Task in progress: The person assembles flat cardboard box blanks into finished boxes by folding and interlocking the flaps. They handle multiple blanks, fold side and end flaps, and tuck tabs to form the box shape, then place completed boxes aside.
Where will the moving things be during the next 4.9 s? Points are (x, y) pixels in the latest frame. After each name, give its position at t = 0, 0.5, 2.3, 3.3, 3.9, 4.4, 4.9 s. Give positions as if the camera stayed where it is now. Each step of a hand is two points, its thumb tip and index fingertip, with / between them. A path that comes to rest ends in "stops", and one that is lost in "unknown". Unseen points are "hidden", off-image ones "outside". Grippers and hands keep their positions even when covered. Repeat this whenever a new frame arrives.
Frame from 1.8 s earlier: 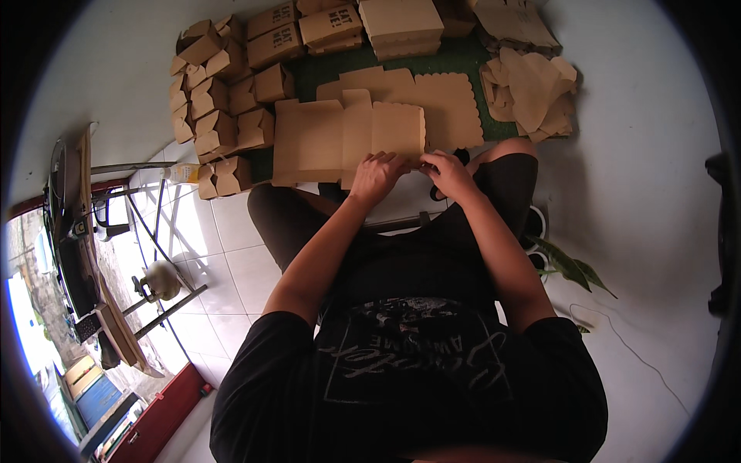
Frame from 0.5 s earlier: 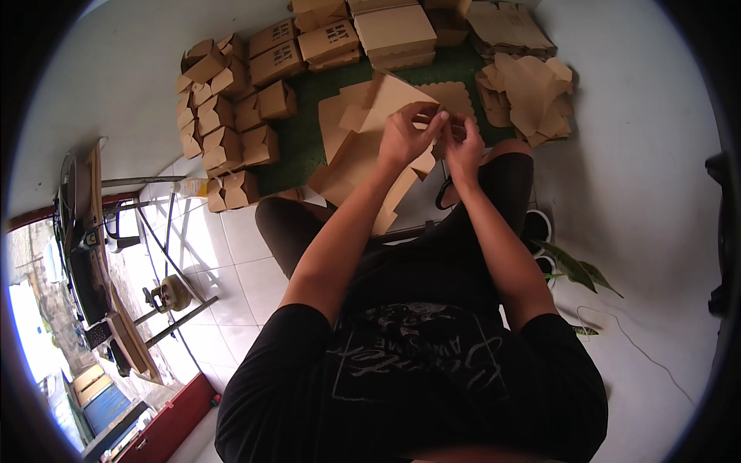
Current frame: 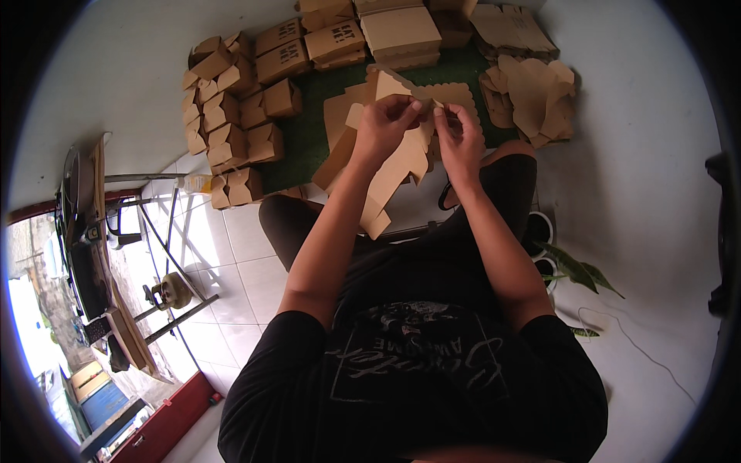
brown cardboard box blank with scalloped edge: (380, 160) (384, 160) (387, 159) (391, 162) (392, 162) stops
left hand: (418, 103)/(417, 104) (409, 104)/(406, 103) (400, 114)/(396, 110) (400, 114)/(397, 111) (401, 116)/(399, 114) (404, 114)/(401, 114) (407, 115)/(398, 112)
right hand: (436, 109)/(437, 107) (428, 108)/(424, 106) (413, 113)/(414, 111) (414, 114)/(418, 112) stops

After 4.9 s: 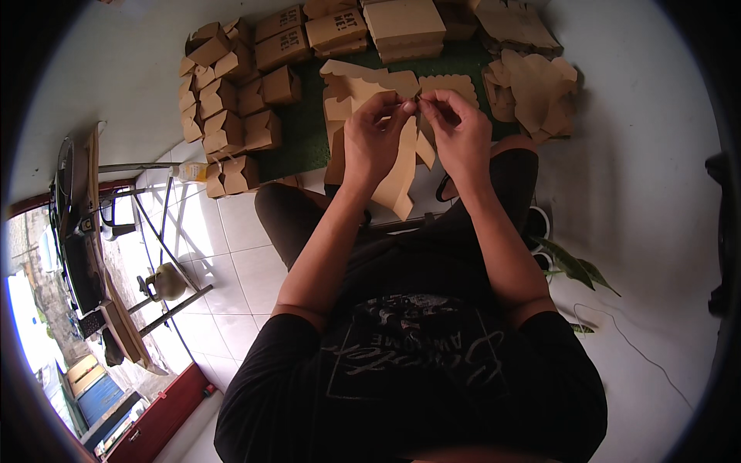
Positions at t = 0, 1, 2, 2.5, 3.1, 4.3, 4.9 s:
brown cardboard box blank with scalloped edge: (399, 153) (406, 152) (409, 152) (385, 136) (381, 119) (388, 121) (397, 119)
left hand: (411, 104)/(401, 102) (414, 109)/(409, 97) (414, 108)/(405, 101) (421, 81)/(420, 76) (428, 95)/(423, 91) (418, 97)/(414, 91) (418, 95)/(413, 92)
right hand: (420, 101)/(424, 98) (425, 99)/(425, 94) (424, 97)/(418, 79) (435, 78)/(433, 62) (440, 88)/(442, 76) (433, 97)/(437, 81) (431, 99)/(437, 84)

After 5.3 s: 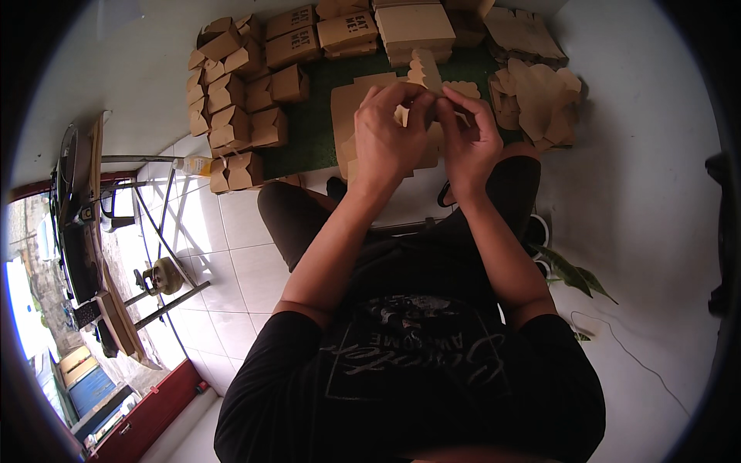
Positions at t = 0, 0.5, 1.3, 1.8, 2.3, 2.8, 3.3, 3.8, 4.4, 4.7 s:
brown cardboard box blank with scalloped edge: (405, 120) (404, 123) (404, 131) (404, 129) (402, 137) (385, 137) (378, 132) (378, 137) (392, 136) (390, 135)
left hand: (426, 98)/(424, 96) (428, 107)/(423, 102) (440, 97)/(433, 94) (442, 101)/(439, 92) (397, 85)/(391, 68) (360, 60)/(355, 51) (351, 60)/(348, 50) (362, 70)/(350, 43) (387, 159)/(386, 132) (394, 162)/(381, 117)
right hand: (440, 106)/(444, 90) (443, 109)/(447, 92) (420, 132)/(433, 100) (417, 131)/(434, 96) (429, 117)/(438, 100) (422, 133)/(431, 112) (413, 143)/(421, 119) (424, 130)/(431, 113) (432, 145)/(445, 132) (430, 144)/(443, 132)

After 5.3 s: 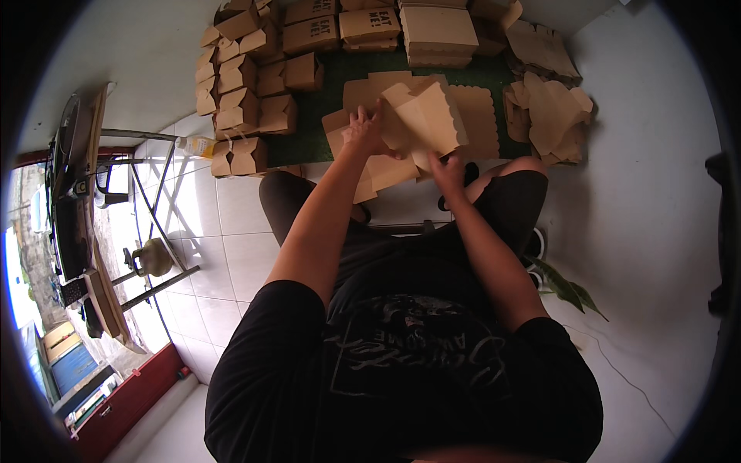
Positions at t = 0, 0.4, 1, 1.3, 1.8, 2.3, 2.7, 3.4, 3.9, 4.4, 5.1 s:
brown cardboard box blank with scalloped edge: (396, 133) (400, 136) (401, 139) (398, 140) (399, 141) (401, 141) (401, 141) (408, 140) (408, 138) (412, 140) (409, 145)
left hand: (398, 164)/(378, 99) (397, 169)/(387, 106) (410, 177)/(395, 117) (402, 142)/(382, 88) (400, 115)/(398, 108) (401, 122)/(399, 114) (384, 116)/(379, 96) (365, 128)/(357, 91) (369, 106)/(370, 90) (347, 127)/(328, 110) (358, 135)/(337, 116)
right hand: (428, 153)/(436, 146) (438, 148)/(441, 147) (436, 147)/(435, 143) (437, 151)/(439, 149) (436, 153)/(439, 149) (442, 146)/(440, 146) (441, 148)/(444, 144) (456, 148)/(466, 145) (451, 144)/(460, 138) (451, 147)/(458, 144) (440, 161)/(444, 162)

